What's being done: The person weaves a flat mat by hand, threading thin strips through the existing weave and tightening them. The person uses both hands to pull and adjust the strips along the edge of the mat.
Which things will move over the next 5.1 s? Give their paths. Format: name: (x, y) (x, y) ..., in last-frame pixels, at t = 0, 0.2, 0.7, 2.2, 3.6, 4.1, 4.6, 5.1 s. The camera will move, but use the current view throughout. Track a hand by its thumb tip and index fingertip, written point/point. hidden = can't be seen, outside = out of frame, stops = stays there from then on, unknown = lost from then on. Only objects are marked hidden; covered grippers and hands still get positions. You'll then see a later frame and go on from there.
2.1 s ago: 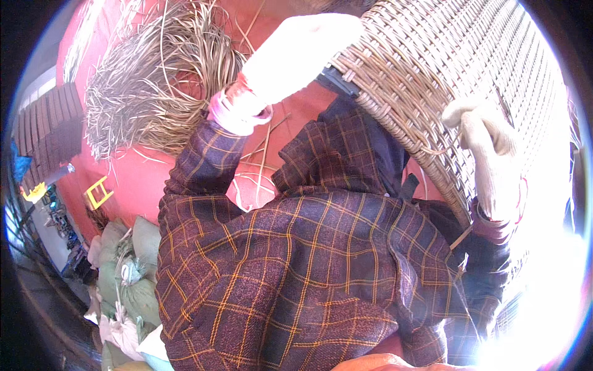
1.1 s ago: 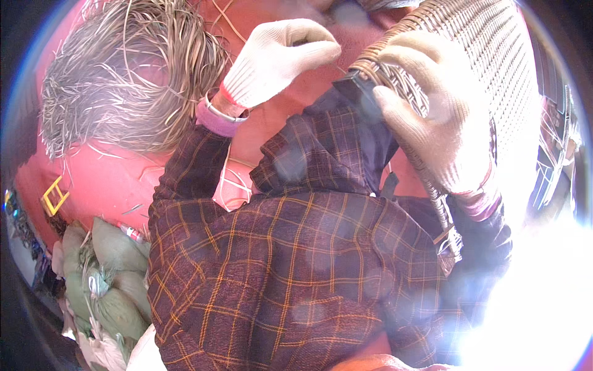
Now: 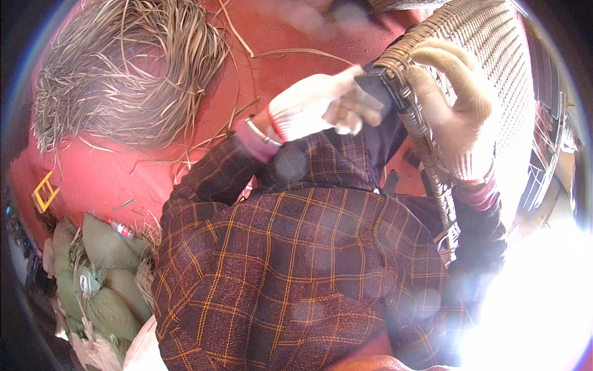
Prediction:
brown woven rattan mat panel: (482, 79) (487, 79) (479, 93) (484, 118) stops
long thin rattan strip: (301, 51) (309, 30) (330, 27) (486, 43) (496, 101) (426, 6) (481, 108) (451, 103)
left hand: (357, 72)/(375, 101) (358, 48)/(379, 66) outside outside (481, 93)/(481, 86) outside (460, 109)/(460, 104) (435, 108)/(418, 107)
right hand: (419, 76)/(419, 57) (426, 82)/(426, 66) (475, 132)/(461, 120) (525, 137)/(522, 140) (516, 136)/(518, 140) (516, 157)/(517, 157) (490, 112)/(491, 119) (461, 122)/(465, 116)

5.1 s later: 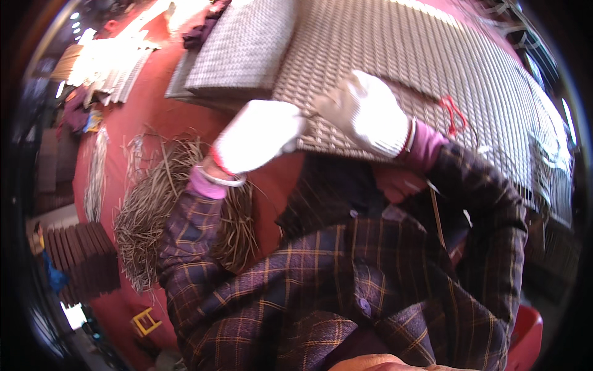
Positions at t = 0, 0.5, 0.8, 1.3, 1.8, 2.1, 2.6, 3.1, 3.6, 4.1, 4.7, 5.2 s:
brown woven rattan mat panel: (408, 79) (408, 79) (408, 79) (408, 79) (408, 79) (408, 79) (408, 79) (304, 78) (314, 81) (336, 74) (357, 43) (326, 79)
long thin rattan strip: (309, 114) (281, 113) (251, 117) (248, 136) (252, 133) (265, 129) (258, 122) (274, 133) (288, 134) (291, 118) (304, 91) (273, 123)
metal weaving blade with red cord loop: (422, 95) (422, 95) (401, 73) (334, 150) (306, 161) (306, 158) (320, 149) (289, 103) (298, 116) (315, 104) (326, 87) (291, 103)
left hand: (294, 130)/(296, 138) (271, 128)/(281, 123) (246, 137)/(252, 127) (246, 147)/(256, 146) (252, 144)/(261, 140) (268, 143)/(268, 138) (261, 135)/(266, 131) (276, 136)/(278, 128) (289, 137)/(289, 127) (291, 119)/(298, 120) (316, 94)/(325, 93) (284, 123)/(296, 123)
right hand: (341, 110)/(334, 105) (376, 99)/(368, 89) (414, 75)/(412, 72) (322, 134)/(322, 149) (307, 154)/(309, 169) (307, 151)/(308, 166) (319, 149)/(324, 161) (289, 118)/(299, 109) (298, 126)/(301, 117) (312, 112)/(315, 112) (320, 103)/(317, 104) (293, 116)/(288, 126)

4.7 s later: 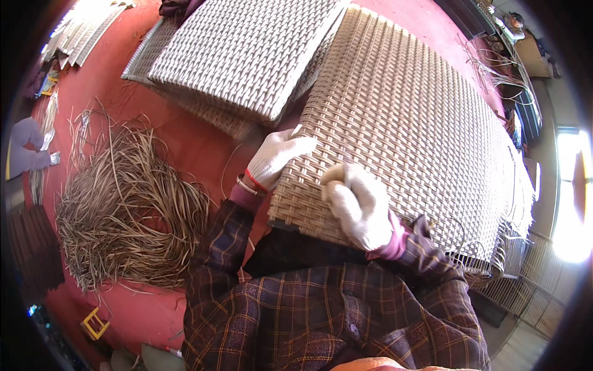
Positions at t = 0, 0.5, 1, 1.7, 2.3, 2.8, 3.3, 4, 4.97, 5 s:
brown woven rattan mat panel: (408, 139) (389, 191) (367, 211) (319, 198) (320, 196) (323, 194) (322, 204) (316, 199) (293, 219) (293, 220)
long thin rattan strip: (296, 131) (258, 182) (260, 165) (244, 214) (249, 192) (254, 198) (239, 210) (240, 228) (234, 248) (234, 248)
metal weaving blade with red cord loop: (347, 176) (318, 205) (321, 210) (285, 181) (274, 171) (281, 177) (279, 177) (285, 194) (269, 178) (271, 182)
left hand: (311, 141)/(319, 139) (275, 188)/(287, 186) (267, 176)/(282, 175) (247, 218)/(253, 207) (253, 197)/(259, 187) (257, 201)/(262, 190) (244, 211)/(248, 201) (244, 232)/(247, 220) (241, 241)/(241, 230) (241, 240)/(240, 229)
right hand: (330, 187)/(323, 183) (303, 216)/(290, 216) (303, 220)/(292, 216) (276, 210)/(278, 183) (276, 195)/(271, 177) (283, 203)/(270, 182) (281, 211)/(267, 180) (275, 219)/(266, 184) (259, 190)/(264, 188) (263, 189)/(266, 193)

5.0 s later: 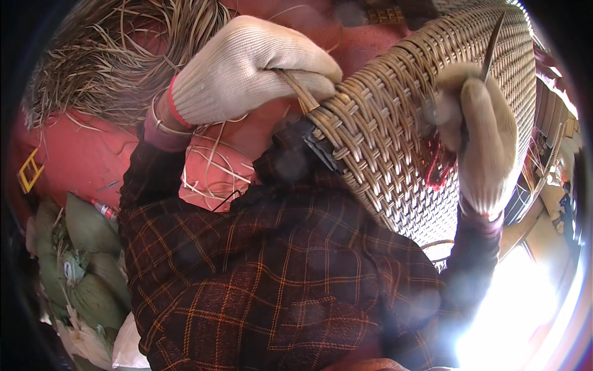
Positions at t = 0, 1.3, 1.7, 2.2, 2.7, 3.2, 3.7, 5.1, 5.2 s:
brown woven rattan mat panel: (431, 121) (451, 136) (456, 124) (458, 124) (475, 127) (476, 135) (470, 155) (450, 134) (451, 134)
long thin rattan strip: (298, 90) (296, 136) (293, 123) (308, 81) (317, 81) (345, 201) (369, 52) (311, 98) (312, 98)
metal weaving blade with red cord loop: (483, 79) (385, 182) (391, 162) (407, 172) (423, 173) (400, 220) (503, 154) (414, 28) (413, 33)
left hand: (326, 87)/(331, 73) (342, 134)/(329, 84) (338, 113)/(334, 84) (323, 84)/(333, 71) (343, 81)/(353, 55) (349, 156)/(400, 137) (390, 80)/(399, 63) (355, 106)/(339, 94) (352, 105)/(341, 98)
right hand: (473, 74)/(436, 70) (387, 167)/(371, 203) (399, 153)/(378, 186) (411, 148)/(386, 181) (423, 128)/(367, 117) (406, 196)/(370, 213) unknown

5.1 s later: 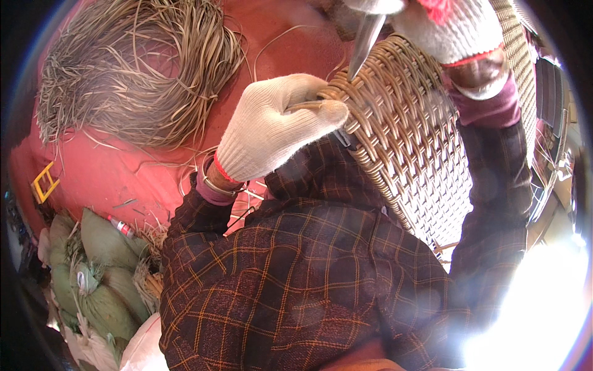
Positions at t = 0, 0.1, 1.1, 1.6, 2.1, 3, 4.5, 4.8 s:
brown woven rattan mat panel: (435, 121) (436, 120) (473, 135) (468, 150) (458, 135) stops
long thin rattan strip: (306, 106) (306, 105) (287, 141) (278, 158) (288, 64) (311, 68) (322, 83) (285, 81)
metal weaving blade with red cord loop: (372, 26) (369, 30) (262, 149) (461, 61) (411, 32) (428, 64) (431, 81) (440, 95)
left hand: (343, 107)/(332, 101) (340, 107)/(334, 104) (312, 119)/(313, 108) (323, 90)/(328, 89) (299, 66)/(307, 56) (307, 67)/(324, 56) (322, 70)/(332, 64) (307, 82)/(309, 74)

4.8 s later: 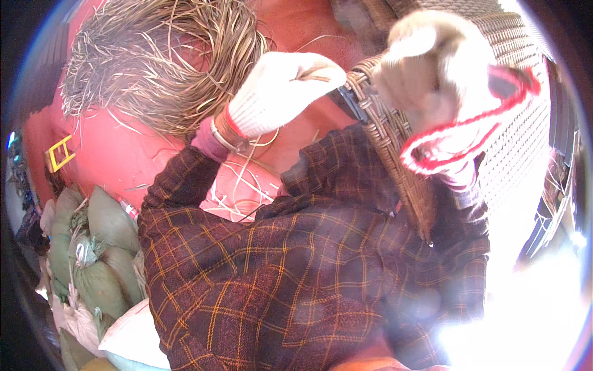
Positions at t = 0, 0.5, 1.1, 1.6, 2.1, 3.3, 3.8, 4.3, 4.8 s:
brown woven rattan mat panel: (459, 121) (459, 121) (459, 121) (459, 121) (459, 121) (459, 121) (459, 121) (472, 112) (473, 113)
long thin rattan strip: (313, 79) (317, 77) (316, 89) (311, 79) (316, 75) (324, 64) (340, 55) (347, 72) (323, 71)
metal weaving blade with red cord loop: (440, 83) (350, 165) (372, 183) (440, 77) (332, 183) (375, 175) (516, 131) (409, 89) (398, 95)
left hand: (332, 81)/(335, 76) (337, 77)/(338, 83) (340, 74)/(338, 95) (337, 74)/(338, 91) (340, 70)/(331, 101) (342, 72)/(340, 65) (347, 72)/(353, 68) (343, 65)/(364, 56) (340, 78)/(348, 67)
right hand: (446, 25)/(426, 47) (308, 169)/(294, 141) (322, 187)/(306, 152) (348, 173)/(341, 135) (297, 205)/(290, 175) (325, 187)/(313, 151) (460, 73)/(443, 56) (391, 93)/(390, 71) (382, 101)/(389, 76)

